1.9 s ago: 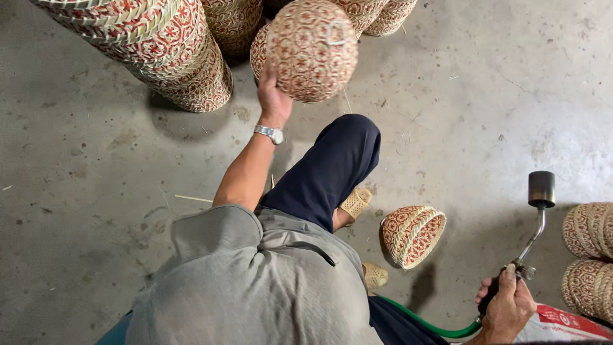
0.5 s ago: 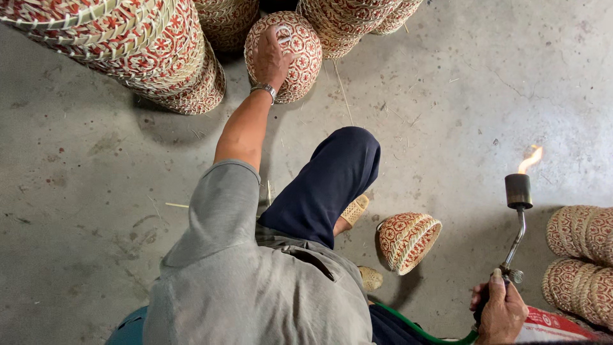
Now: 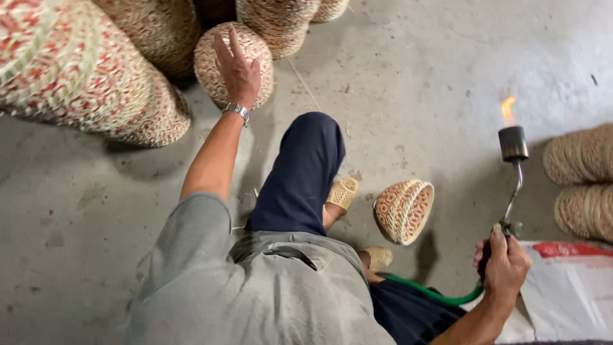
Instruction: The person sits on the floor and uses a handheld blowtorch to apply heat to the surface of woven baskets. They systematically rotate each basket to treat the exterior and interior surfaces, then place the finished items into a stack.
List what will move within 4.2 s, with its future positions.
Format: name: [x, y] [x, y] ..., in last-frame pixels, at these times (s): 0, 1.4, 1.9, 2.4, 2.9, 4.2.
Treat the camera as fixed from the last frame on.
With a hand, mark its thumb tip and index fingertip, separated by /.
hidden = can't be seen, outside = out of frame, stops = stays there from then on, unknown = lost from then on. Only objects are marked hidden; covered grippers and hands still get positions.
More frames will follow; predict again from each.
handheld blowtorch with green hose: [512, 201] [484, 173] [447, 184] [481, 196] [483, 191] [494, 191]
red-patterned woven basket: [415, 213] [417, 182] [412, 190] [433, 130] [426, 125] [409, 89]
red-patterned woven basket: [393, 208] [515, 209] [541, 217] stops
left hand: [261, 59]/[233, 29] [428, 177]/[433, 182] [417, 180]/[403, 192] [418, 108]/[417, 111] [407, 89]/[396, 103] [364, 59]/[374, 64]
right hand: [497, 228]/[487, 241] [453, 190]/[457, 204] [429, 204]/[429, 214] [483, 232]/[474, 246] [496, 227]/[492, 239] [501, 230]/[494, 247]

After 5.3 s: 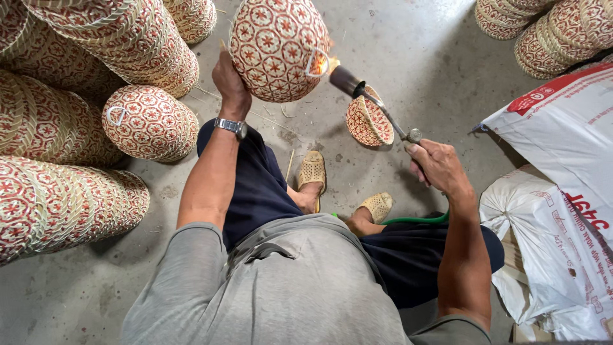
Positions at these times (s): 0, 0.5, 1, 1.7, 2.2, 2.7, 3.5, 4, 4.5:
handheld blowtorch with green hose: [389, 116] [380, 106] [370, 119] [394, 117] [394, 116] [391, 89] [386, 113] [388, 103] [385, 78]
red-patterned woven basket: [279, 48] [297, 70] [295, 62] [290, 53] [294, 54] [304, 73] [301, 66] [283, 56] [309, 68]
left hand: [222, 48]/[240, 54] [262, 63]/[270, 78] [262, 69]/[272, 65] [240, 56]/[251, 52] [254, 50]/[262, 50] [274, 66]/[284, 66] [278, 64]/[283, 55] [291, 102]/[298, 100] [309, 124]/[314, 116]
right hand: [411, 144]/[413, 164] [403, 130]/[406, 150] [393, 143]/[396, 153] [418, 143]/[419, 163] [416, 140]/[421, 159] [413, 117]/[415, 136] [412, 137]/[417, 155] [407, 129]/[417, 150] [398, 103]/[405, 126]

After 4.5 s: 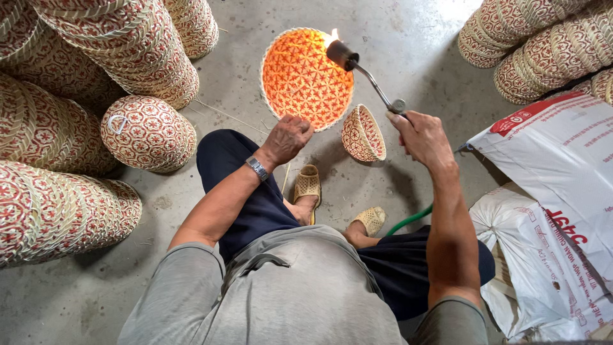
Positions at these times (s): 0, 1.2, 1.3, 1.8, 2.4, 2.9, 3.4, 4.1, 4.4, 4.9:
handheld blowtorch with green hose: [379, 91] [381, 94] [391, 93] [342, 121] [339, 116] [362, 124] [375, 106] [390, 116] [396, 116] [394, 113]
red-patterned woven basket: [306, 80] [340, 153] [340, 147] [332, 92] [314, 78] [284, 63] [302, 73] [299, 79] [293, 69] [293, 69]
left hand: [305, 133]/[310, 126] [313, 123]/[317, 126] [308, 124]/[312, 127] [299, 119]/[302, 112] [291, 114]/[278, 103] [275, 103]/[263, 94] [286, 111]/[278, 99] [265, 89]/[262, 83] [252, 61]/[250, 58] [255, 48]/[257, 40]
right hand: [392, 115]/[398, 137] [381, 133]/[396, 141] [388, 130]/[397, 139] [362, 151]/[370, 150] [354, 145]/[365, 148] [371, 155]/[380, 165] [381, 137]/[389, 152] [403, 141]/[404, 164] [412, 144]/[408, 159] [410, 142]/[407, 158]

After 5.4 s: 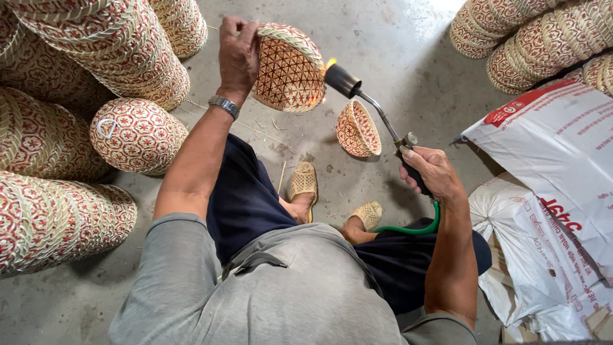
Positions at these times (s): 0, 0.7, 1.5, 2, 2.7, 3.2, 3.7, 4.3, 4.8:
handheld blowtorch with green hose: [385, 118] [377, 122] [376, 99] [373, 122] [379, 127] [367, 105] [414, 110] [415, 125] [413, 121]
red-patterned woven basket: [285, 68] [286, 78] [294, 88] [276, 70] [282, 60] [286, 66] [213, 53] [118, 123] [117, 124]
left hand: [258, 33]/[257, 21] [286, 53]/[280, 45] [273, 79]/[277, 73] [234, 75]/[245, 65] [229, 66]/[239, 54] [253, 57]/[259, 50] [166, 73]/[165, 62] [92, 163]/[91, 149] [138, 124]/[85, 123]
right hand: [405, 150]/[403, 167] [397, 151]/[396, 170] [398, 124]/[399, 145] [400, 147]/[401, 164] [404, 148]/[405, 165] [396, 131]/[403, 152] [425, 144]/[421, 157] [424, 156]/[421, 164] [421, 156]/[418, 167]

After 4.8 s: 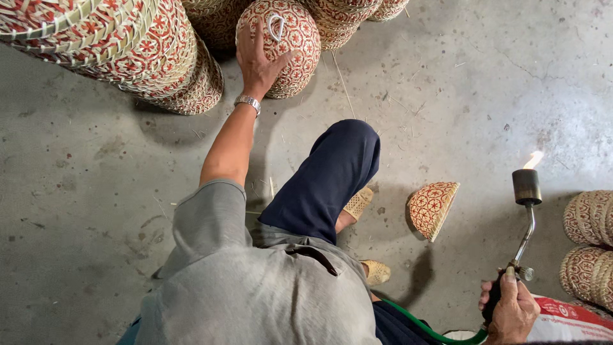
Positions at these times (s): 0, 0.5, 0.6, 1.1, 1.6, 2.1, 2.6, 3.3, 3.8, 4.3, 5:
handheld blowtorch with green hose: [527, 237] [548, 242] [559, 246] [612, 254] [607, 244] [572, 227] [518, 207] [555, 202] [570, 188] [542, 200] [537, 204]
red-patterned woven basket: [433, 210] [433, 210] [433, 210] [433, 210] [446, 192] [434, 162] [479, 88] [491, 102] [498, 132] [501, 129] [502, 106]
left hand: [291, 52]/[254, 19] [300, 53]/[261, 17] [295, 54]/[258, 21] [378, 73]/[372, 44] [451, 195]/[435, 166] [416, 175]/[421, 165] [445, 111]/[444, 92] [447, 121]/[453, 101] [454, 143]/[458, 128] [457, 142]/[461, 125] [458, 127]/[459, 106]
right hand: [508, 271]/[495, 275] [527, 275]/[512, 280] [536, 274]/[519, 280] [586, 274]/[567, 279] [562, 257]/[547, 271] [542, 252]/[530, 257] [508, 242]/[499, 249] [542, 236]/[532, 252] [551, 222]/[539, 238] [528, 229]/[522, 245] [523, 238]/[519, 253]

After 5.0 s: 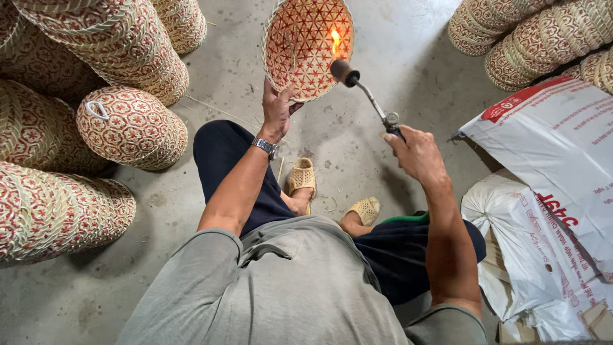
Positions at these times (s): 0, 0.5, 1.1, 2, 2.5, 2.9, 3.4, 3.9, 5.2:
handheld blowtorch with green hose: [374, 103] [372, 83] [410, 89] [337, 113] [335, 121] [336, 135] [363, 110] [354, 92] [355, 131]
red-patterned woven basket: [307, 48] [316, 65] [350, 131] [319, 97] [304, 79] [277, 69] [282, 68] [306, 81] [290, 83]
left hand: [292, 87]/[282, 70] [302, 105]/[299, 93] [316, 131]/[304, 114] [291, 118]/[289, 110] [282, 113]/[274, 99] [263, 104]/[247, 92] [262, 105]/[246, 92] [275, 104]/[263, 92] [280, 80]/[277, 80]
right hand: [386, 135]/[395, 147] [381, 119]/[390, 126] [392, 131]/[406, 135] [352, 146]/[361, 151] [345, 150]/[359, 156] [355, 163]/[365, 170] [373, 147]/[378, 158] [363, 128]/[372, 140] [375, 159]/[380, 174]

